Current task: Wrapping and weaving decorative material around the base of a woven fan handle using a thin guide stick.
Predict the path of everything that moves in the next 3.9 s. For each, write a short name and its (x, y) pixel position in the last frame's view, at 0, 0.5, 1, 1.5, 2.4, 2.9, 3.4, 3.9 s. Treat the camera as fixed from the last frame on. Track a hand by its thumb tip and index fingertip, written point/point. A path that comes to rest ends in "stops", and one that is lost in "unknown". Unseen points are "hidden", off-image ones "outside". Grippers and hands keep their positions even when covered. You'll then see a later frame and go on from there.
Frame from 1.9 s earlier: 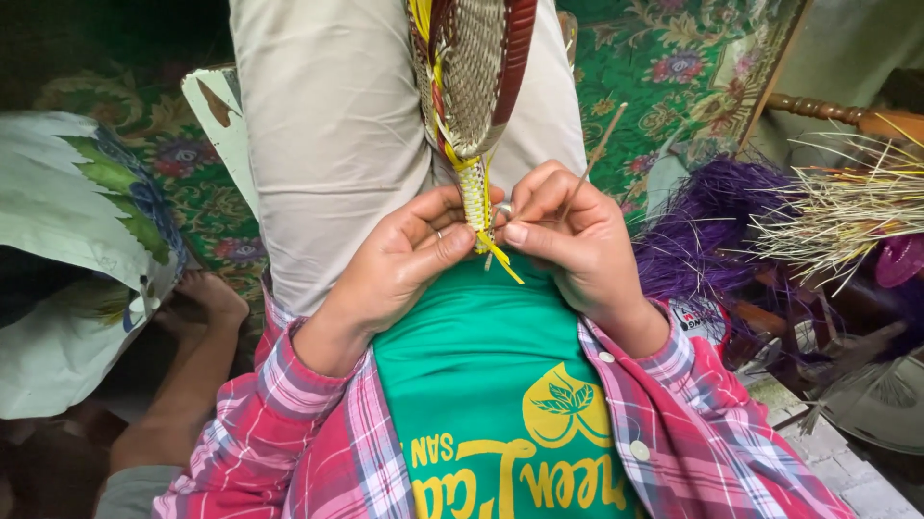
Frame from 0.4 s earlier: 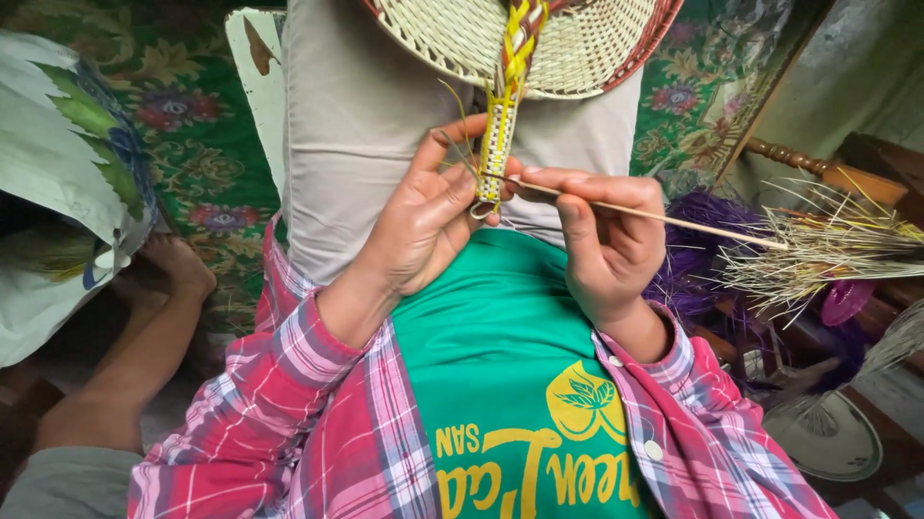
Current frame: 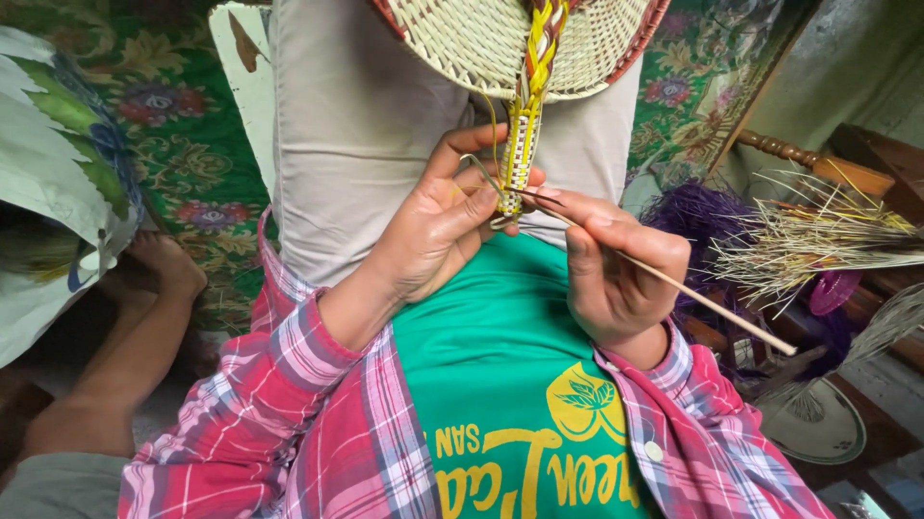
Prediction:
round woven fan with braided handle: (534, 40) (542, 42) (541, 47) (547, 47) (556, 49) (554, 51) (542, 46) (545, 48)
thin wooden guide stick: (653, 270) (642, 251) (684, 232) (685, 242) (680, 277) (711, 163) (662, 156) (660, 170)
left hand: (495, 192)/(500, 135) (507, 199)/(514, 133) (542, 212)/(521, 138) (545, 205)/(525, 133) (559, 211)/(534, 140) (563, 210)/(544, 143) (514, 203)/(507, 154) (502, 180)/(513, 162)
right hand: (577, 238)/(604, 226) (575, 213)/(598, 209) (613, 206)/(638, 205) (611, 193)/(628, 192) (605, 218)/(631, 215) (629, 167)/(644, 169) (594, 152)/(606, 154) (565, 164)/(564, 158)

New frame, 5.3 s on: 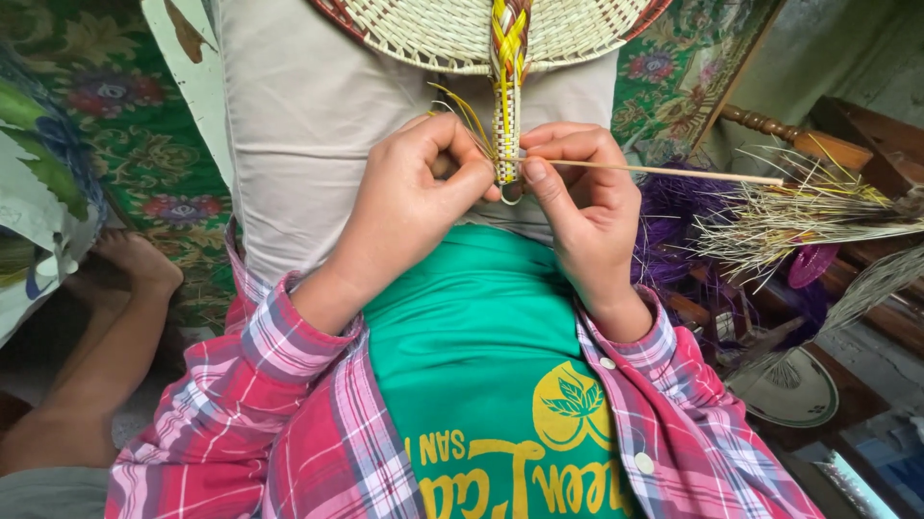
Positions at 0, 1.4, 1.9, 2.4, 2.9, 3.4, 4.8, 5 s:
round woven fan with braided handle: (505, 32) (499, 33) (498, 35) (503, 32) (514, 20) outside outside outside
thin wooden guide stick: (642, 170) (639, 185) (638, 183) (633, 215) (679, 137) (739, 140) (790, 137) (792, 140)
left hand: (484, 168)/(479, 184) (477, 166)/(465, 172) (479, 162)/(464, 171) (493, 160)/(475, 170) (510, 166)/(507, 157) (521, 168)/(519, 128) (561, 164)/(573, 150) (568, 167)/(584, 153)
right hand: (533, 163)/(538, 160) (532, 166)/(533, 165) (532, 163)/(530, 167) (531, 168)/(531, 163) (562, 141)/(565, 145) (603, 138)/(602, 139) (640, 143)/(637, 143) (640, 145)/(638, 141)

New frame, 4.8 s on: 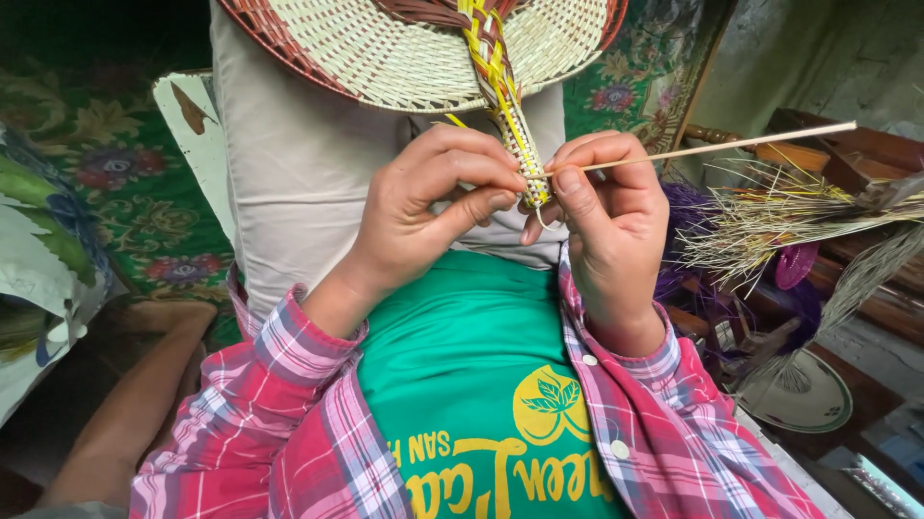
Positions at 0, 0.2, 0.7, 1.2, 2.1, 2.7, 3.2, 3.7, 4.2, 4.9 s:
thin wooden guide stick: (686, 151) (687, 154) (696, 144) (685, 148) (679, 140) (666, 122) (678, 121) (660, 126) (675, 122) (672, 135)
left hand: (506, 190)/(513, 178) (513, 193)/(523, 180) (517, 199)/(522, 183) (507, 185)/(513, 179) (509, 191)/(515, 186) (504, 181)/(502, 190) (510, 182)/(505, 183) (506, 197)/(493, 195) (513, 180)/(494, 187) (511, 181)/(496, 185)
right hand: (570, 167)/(570, 168) (570, 169)/(571, 166) (543, 171)/(536, 177) (653, 148)/(667, 145) (544, 168)/(553, 160) (552, 163)/(550, 165) (559, 162)/(560, 159) (550, 168)/(548, 170) (559, 163)/(561, 162) (560, 166)/(561, 166)

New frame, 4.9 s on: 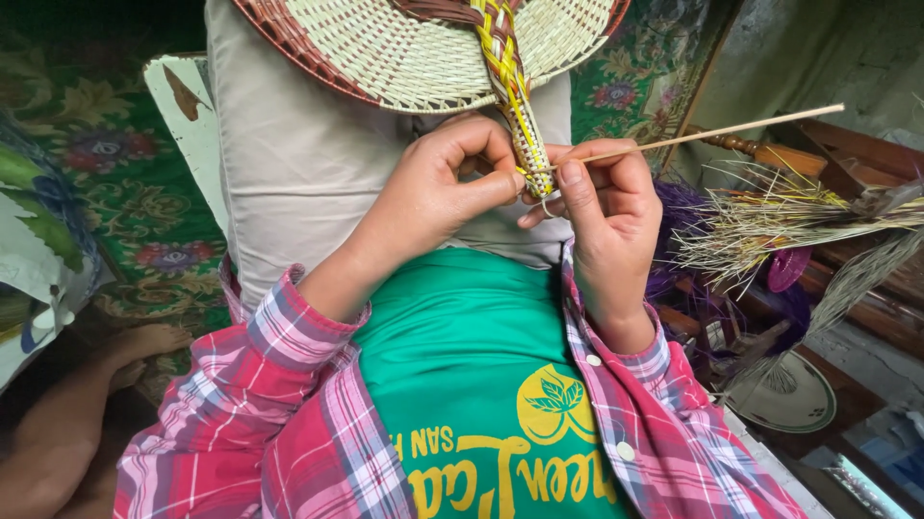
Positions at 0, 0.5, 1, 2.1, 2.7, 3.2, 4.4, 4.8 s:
round woven fan with braided handle: (479, 49) (477, 51) (483, 45) (483, 42) (483, 43) (481, 43) (482, 31) (478, 32)
thin wooden guide stick: (686, 138) (687, 148) (714, 152) (773, 116) (712, 130) (695, 138) (650, 131) (647, 140)
left hand: (518, 179)/(503, 183) (515, 179)/(501, 183) (525, 188)/(519, 187) (521, 180)/(509, 181) (523, 180)/(511, 181) (523, 182)/(516, 177) (494, 162)/(485, 169) (487, 158)/(480, 161)
right hand: (569, 166)/(570, 165) (572, 168)/(576, 164) (661, 152)/(641, 148) (657, 137)/(616, 124) (599, 148)/(567, 153) (589, 143)/(560, 150) (574, 142)/(560, 135) (571, 143)/(561, 140)

